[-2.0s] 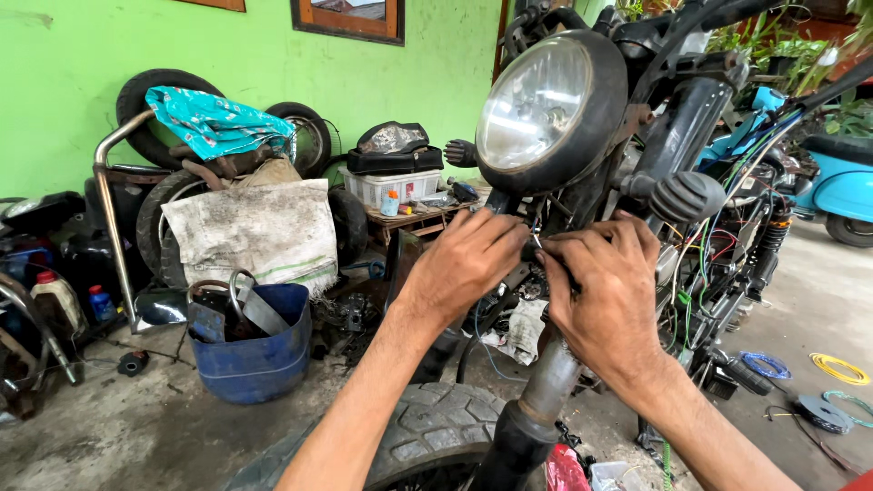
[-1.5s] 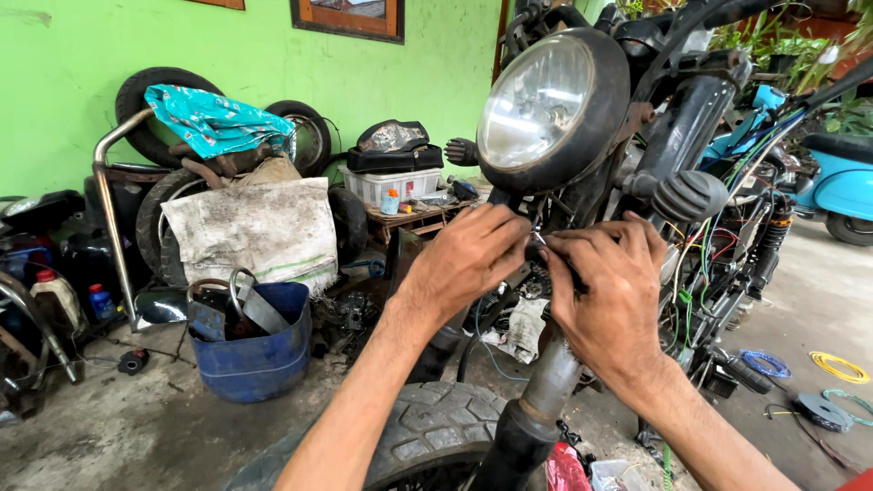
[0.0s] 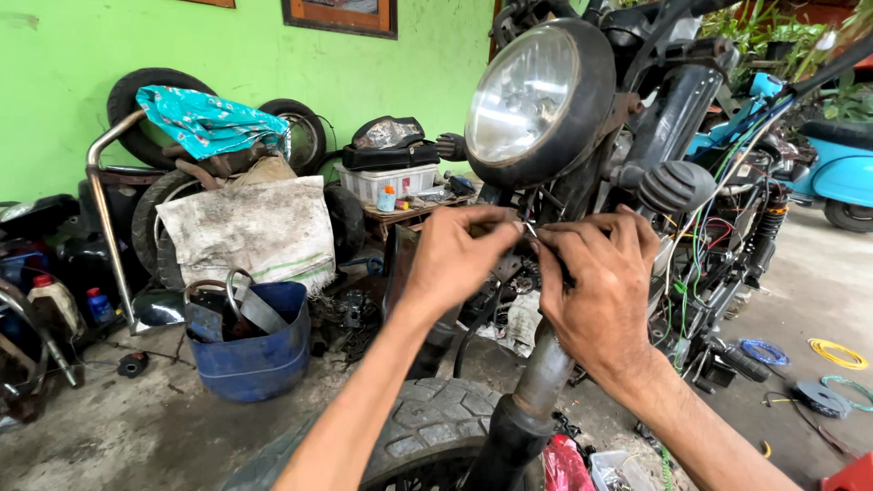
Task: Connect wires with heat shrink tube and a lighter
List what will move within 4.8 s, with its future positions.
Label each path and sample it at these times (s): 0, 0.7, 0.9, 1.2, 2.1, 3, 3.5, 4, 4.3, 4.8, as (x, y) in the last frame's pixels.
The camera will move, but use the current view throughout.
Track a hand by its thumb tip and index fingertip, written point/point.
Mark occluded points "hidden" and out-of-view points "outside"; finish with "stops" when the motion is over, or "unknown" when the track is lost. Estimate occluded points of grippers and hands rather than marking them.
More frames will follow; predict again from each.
white wire: (528, 229) (527, 233) (527, 233) (529, 230) (521, 238) (460, 337) (454, 329) (456, 321) stops
left hand: (521, 229)/(523, 226) (515, 244)/(516, 229) (524, 237)/(527, 226) (520, 223)/(528, 220) (520, 217)/(522, 233) (498, 209)/(489, 213) (490, 216)/(488, 203) (493, 217)/(499, 209) (483, 212)/(487, 209) (481, 212)/(484, 213)
right hand: (539, 240)/(538, 238) (538, 243)/(538, 241) (537, 242)/(538, 240) (538, 241)/(536, 239) (532, 256)/(527, 251) (522, 263)/(534, 258) (516, 217)/(516, 209) (521, 209)/(510, 212) (517, 212)/(507, 216) (515, 214)/(515, 225)

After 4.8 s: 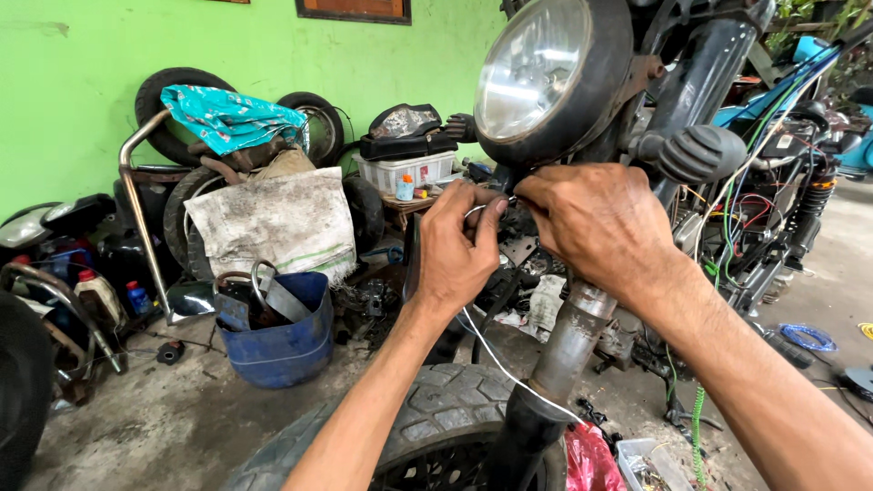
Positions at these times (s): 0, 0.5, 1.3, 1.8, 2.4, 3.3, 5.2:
left hand: (498, 198)/(502, 199) (507, 205)/(511, 196) (520, 208)/(515, 212) (515, 204)/(508, 211) (517, 202)/(517, 185) (522, 207)/(520, 202) unknown
right hand: (535, 199)/(536, 211) (542, 200)/(537, 202) (553, 197)/(547, 207) (546, 190)/(535, 200) (545, 194)/(548, 198) (553, 199)/(542, 198) outside

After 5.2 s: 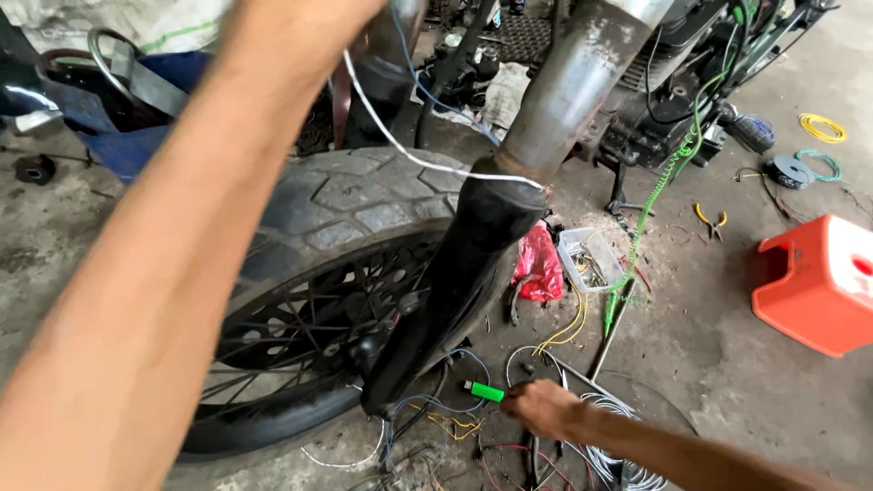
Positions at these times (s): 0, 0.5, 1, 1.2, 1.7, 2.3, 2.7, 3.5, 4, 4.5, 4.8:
white wire: hidden (416, 158) outside hidden hidden hidden hidden hidden hidden hidden hidden
right hand: (511, 413)/(505, 411) (503, 414)/(493, 415) (608, 348)/(605, 340) (700, 310)/(699, 296) (810, 222)/(861, 197) unknown

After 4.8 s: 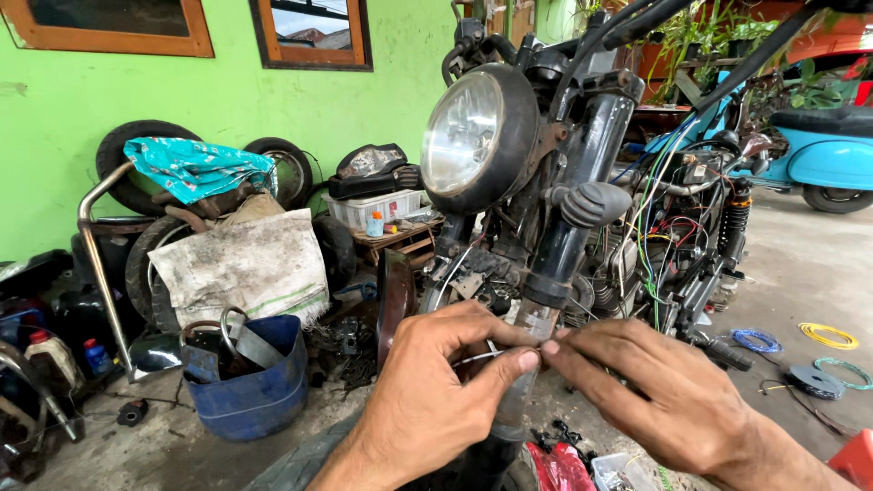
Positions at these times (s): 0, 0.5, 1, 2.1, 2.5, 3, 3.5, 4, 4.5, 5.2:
white wire: (471, 357) (481, 346) (408, 343) (425, 307) (414, 341) (482, 355) (433, 312) (436, 312) (432, 313) (408, 336)
left hand: (535, 353)/(542, 349) (519, 354)/(525, 342) (514, 363)/(531, 354) (520, 348)/(526, 346) (515, 364)/(538, 362) (531, 363)/(534, 363) (526, 362)/(530, 356) (531, 370)/(535, 359) (532, 377)/(530, 356) (527, 379)/(527, 369)
right hand: (587, 393)/(549, 348) (561, 364)/(554, 339) (545, 366)/(549, 372) (554, 372)/(554, 341) (546, 377)/(545, 381) (568, 386)/(552, 359) (551, 385)/(559, 363) (561, 381)/(548, 361) (552, 388)/(551, 375) (544, 371)/(563, 380)

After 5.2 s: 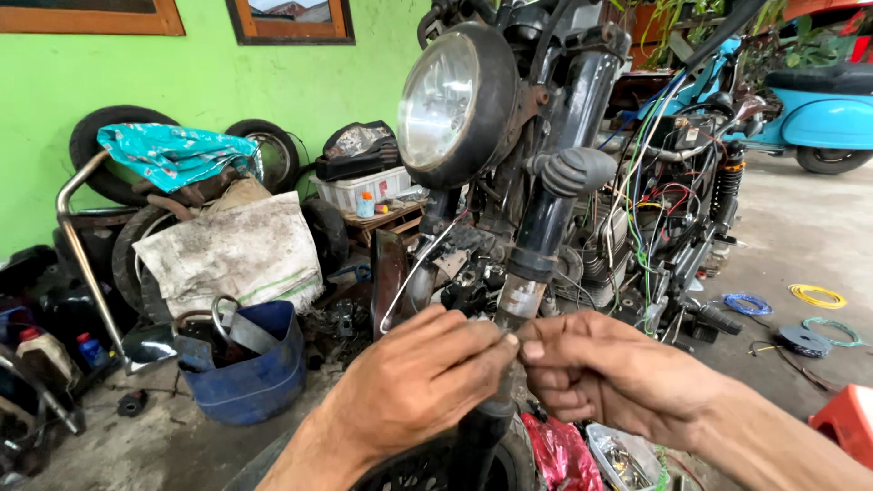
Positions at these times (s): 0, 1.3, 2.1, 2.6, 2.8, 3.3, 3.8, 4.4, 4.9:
white wire: (385, 323) (459, 324) (459, 334) (459, 335) (459, 336) (407, 285) (455, 336) (452, 338) (459, 336)
left hand: (507, 363)/(508, 352) (503, 332)/(500, 318) (502, 338)/(501, 328) (499, 336)/(503, 328) (497, 338)/(501, 330) (493, 340)/(503, 337) (494, 343)/(499, 334) (494, 344)/(501, 331) (498, 343)/(504, 321)
right hand: (528, 352)/(547, 360) (540, 323)/(519, 309) (534, 335)/(536, 292) (538, 329)/(541, 293) (536, 335)/(538, 296) (535, 344)/(536, 307) (532, 343)/(532, 303) (532, 336)/(521, 302) (528, 346)/(535, 309)

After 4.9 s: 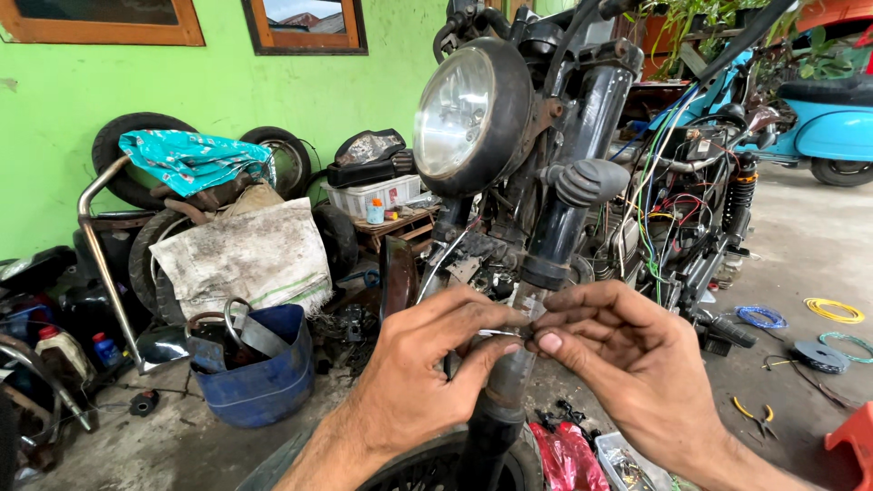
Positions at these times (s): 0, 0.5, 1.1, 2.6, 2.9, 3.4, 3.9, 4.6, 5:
white wire: (480, 331) (416, 296) (419, 296) (408, 315) (445, 285) (437, 368) (385, 347) (393, 344) (376, 323)
left hand: (517, 339)/(523, 317) (506, 330)/(526, 295) (509, 336)/(534, 297) (519, 351)/(521, 314) (524, 364)/(538, 361) (415, 308)/(411, 290) (452, 234)/(452, 224) (437, 223)/(437, 214) (428, 227)/(429, 209)
right hand: (544, 345)/(551, 310) (545, 339)/(546, 307) (551, 341)/(545, 303) (560, 350)/(559, 337) (564, 381)/(575, 383) outside (385, 490)/outside (454, 245)/(446, 234) (459, 223)/(461, 228)

